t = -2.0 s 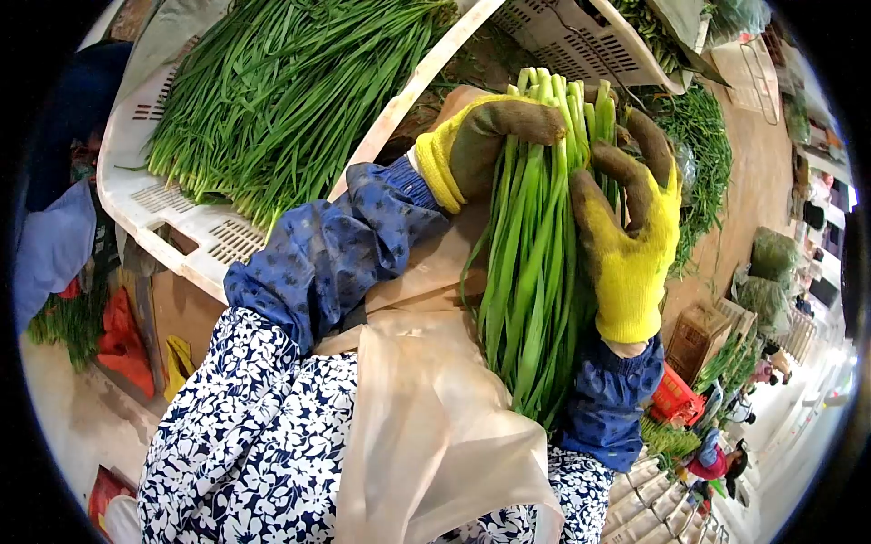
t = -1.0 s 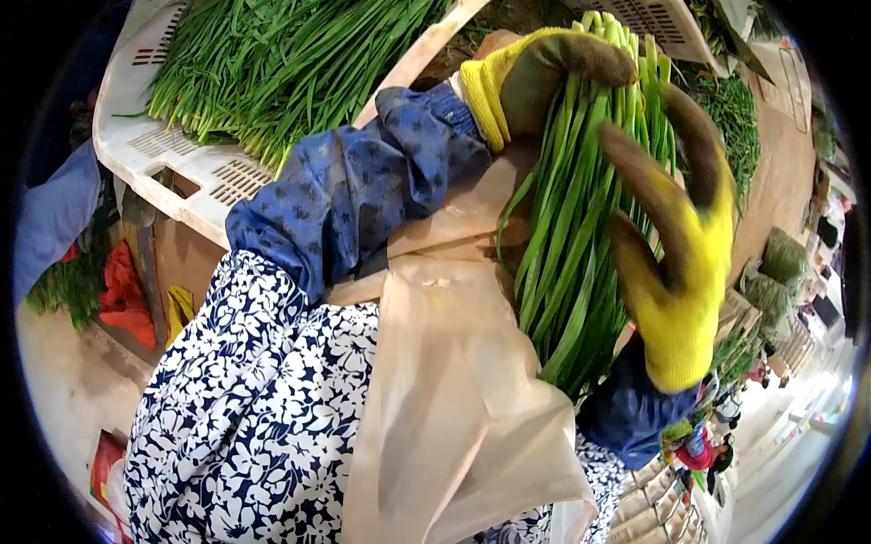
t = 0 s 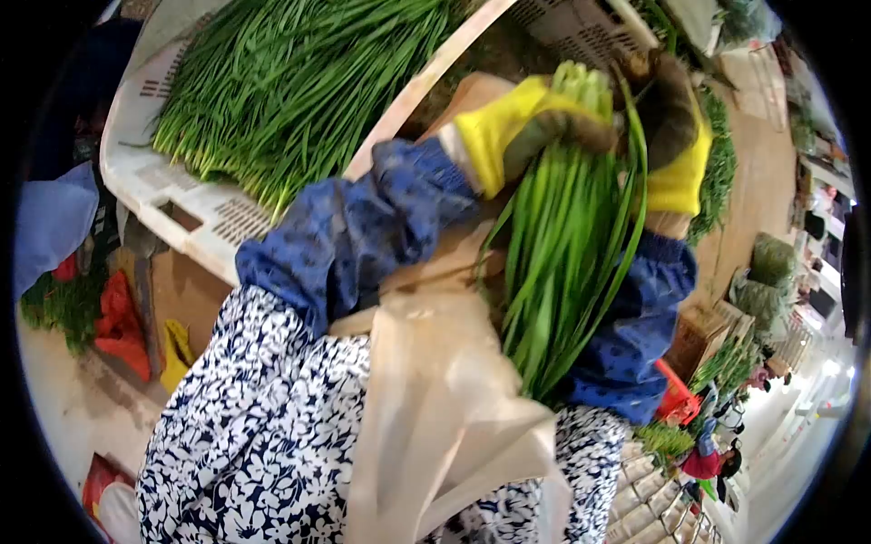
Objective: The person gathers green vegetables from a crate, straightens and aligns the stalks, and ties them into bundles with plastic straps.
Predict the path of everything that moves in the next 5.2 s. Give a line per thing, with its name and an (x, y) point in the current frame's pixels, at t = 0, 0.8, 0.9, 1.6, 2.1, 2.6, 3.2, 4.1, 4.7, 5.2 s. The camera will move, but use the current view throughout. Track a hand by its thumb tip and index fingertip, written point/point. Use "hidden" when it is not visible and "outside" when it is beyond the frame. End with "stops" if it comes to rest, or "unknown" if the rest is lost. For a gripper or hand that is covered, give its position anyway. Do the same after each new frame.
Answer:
bunch of green garlic chives: (569, 224) (611, 236) (607, 233) (601, 237) (641, 280) (616, 254) (601, 234) (624, 301) (629, 361) (630, 379)
left hand: (585, 122)/(598, 108) (636, 166)/(652, 150) (638, 154)/(648, 130) (661, 177)/(666, 157) (669, 207)/(689, 184) (658, 185)/(682, 151) (631, 162)/(657, 130) (674, 242)/(685, 222) (725, 390)/(731, 373) (653, 362)/(652, 359)
right hand: (660, 59)/(648, 51) (710, 89)/(707, 72) (709, 99)/(721, 104) (617, 226)/(626, 201) (675, 212)/(698, 184) (674, 169)/(668, 161) (646, 188)/(651, 173) (682, 305)/(695, 283) (680, 448)/(707, 442) (594, 380)/(618, 381)

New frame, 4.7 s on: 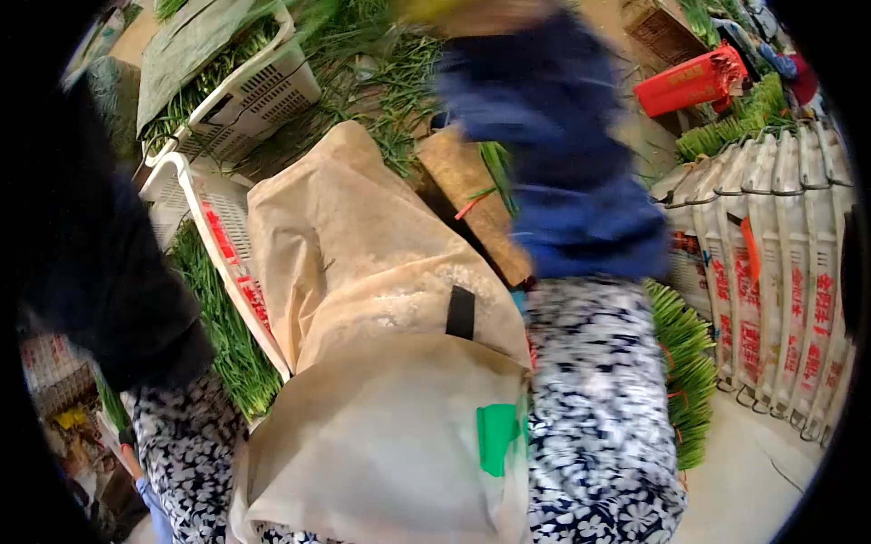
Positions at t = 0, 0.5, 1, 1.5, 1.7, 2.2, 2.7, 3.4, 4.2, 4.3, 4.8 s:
bunch of green garlic chives: (466, 178) (577, 150) (563, 163) (554, 164) stops
bunch of green garlic chives: hidden hidden hidden hidden hidden (237, 267) (226, 275) (170, 300) (305, 270) (303, 284) (250, 241)
left hand: (472, 23)/(478, 5) (574, 103)/(575, 102) (578, 140)/(576, 119) (587, 118)/(571, 90) (280, 63)/(304, 40) (235, 235)/(197, 246) (205, 263)/(194, 260) (195, 285)/(146, 262) (250, 322)/(297, 284) (250, 316)/(299, 281) (214, 269)/(266, 234)
right hand: (630, 119)/(652, 50) (579, 190)/(602, 155) (551, 181)/(582, 152) (570, 158)/(589, 126) (581, 144)/(592, 119) (406, 94)/(423, 60) (184, 222)/(165, 206) (138, 237)/(143, 223) (332, 129)/(316, 140) (291, 124)/(278, 123) (280, 176)/(267, 141)

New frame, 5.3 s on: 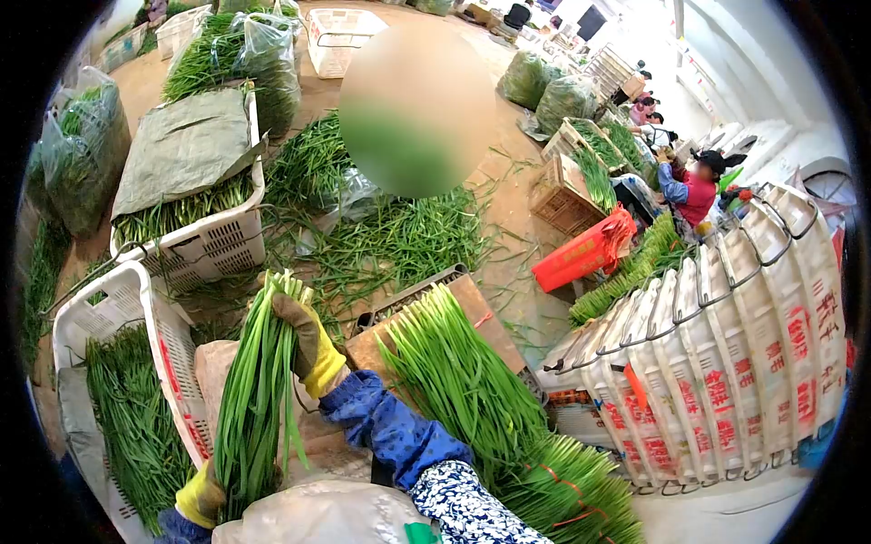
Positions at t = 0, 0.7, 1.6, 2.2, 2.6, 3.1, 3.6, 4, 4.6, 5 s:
bunch of green garlic chives: (256, 394) (219, 378) (229, 420) (229, 424) (227, 429) (234, 420) (234, 422) (226, 425) (256, 427) (232, 429)
left hand: (234, 489)/(252, 448) (235, 476)/(235, 436) (235, 494)/(228, 466) (241, 495)/(239, 473) (236, 496)/(233, 476) stops
right hand: (281, 298)/(263, 284) (286, 252)/(255, 259) (281, 258)/(274, 248) (233, 310)/(230, 303) (217, 364)/(218, 351) (274, 279)/(284, 244) (199, 322)/(199, 306) (200, 348)/(191, 347) (252, 228)/(258, 216) (193, 326)/(192, 328)

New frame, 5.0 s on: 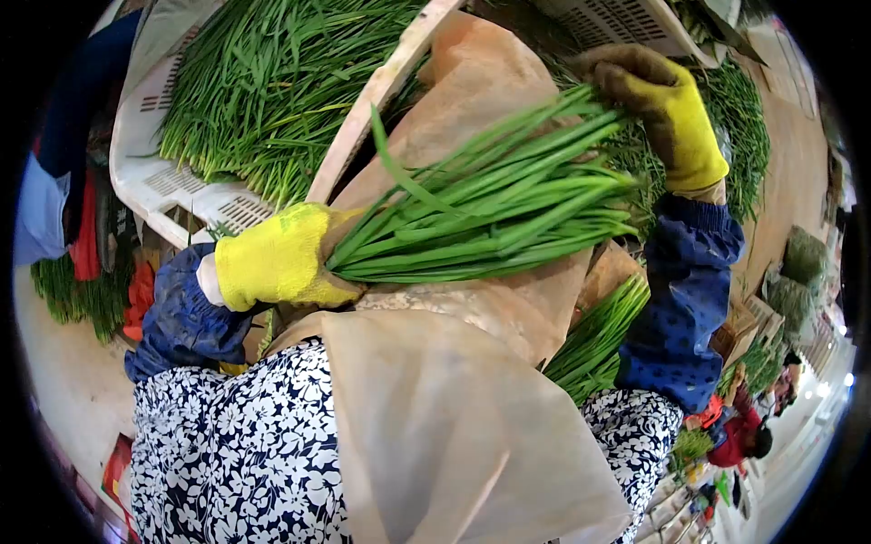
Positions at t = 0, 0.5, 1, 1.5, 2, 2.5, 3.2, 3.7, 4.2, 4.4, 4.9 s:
bunch of green garlic chives: (470, 207) (477, 209) (479, 123) (477, 160) (484, 175) (489, 173) (464, 172) (572, 131) (494, 170) (489, 179) (465, 153)
left hand: (360, 294)/(383, 241) (357, 293)/(383, 235) (352, 214)/(373, 127) (332, 220)/(378, 171) (354, 208)/(396, 179) (383, 226)/(422, 171) (363, 202)/(411, 154) (433, 163)/(481, 44) (392, 171)/(455, 113) (395, 176)/(446, 113) (364, 171)/(395, 98)
right hand: (605, 72)/(584, 63) (594, 123)/(585, 111) (671, 129)/(678, 98) (679, 159)/(688, 145) (598, 154)/(605, 132) (660, 143)/(669, 114) (683, 182)/(702, 174) (578, 275)/(521, 236) (575, 223)/(591, 194) (578, 237)/(588, 207) (583, 210)/(596, 184)

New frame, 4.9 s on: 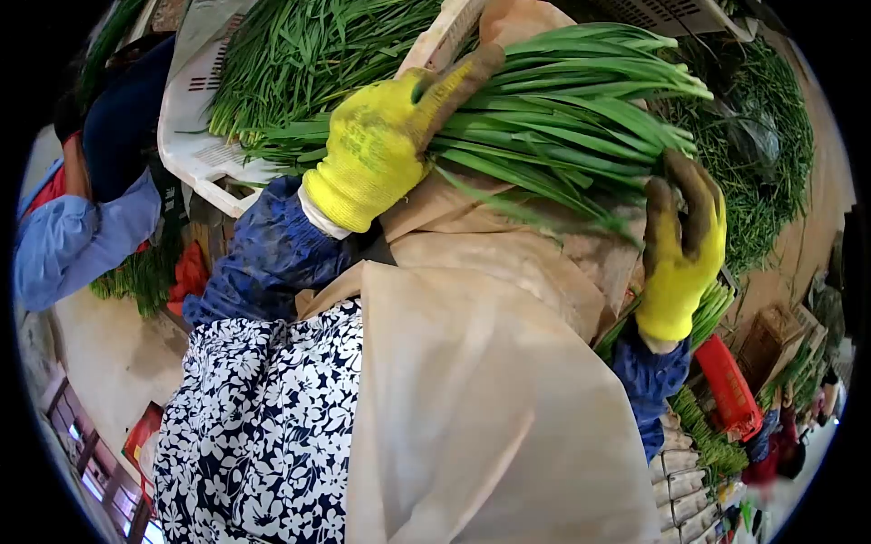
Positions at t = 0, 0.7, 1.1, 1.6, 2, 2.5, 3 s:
bunch of green garlic chives: (538, 120) (537, 124) (547, 117) (573, 127) (556, 121) (558, 120) (587, 122)
left hand: (428, 139)/(460, 60) (431, 143)/(475, 71) (442, 139)/(496, 59) (446, 151)/(493, 74) (448, 162)/(500, 67) (453, 161)/(503, 63) (426, 139)/(500, 84)
right hand: (658, 187)/(672, 159) (607, 192)/(633, 139) (738, 173)/(719, 134) (673, 210)/(677, 194) (652, 100)/(665, 76) (651, 115)/(688, 67) (761, 201)/(748, 175)

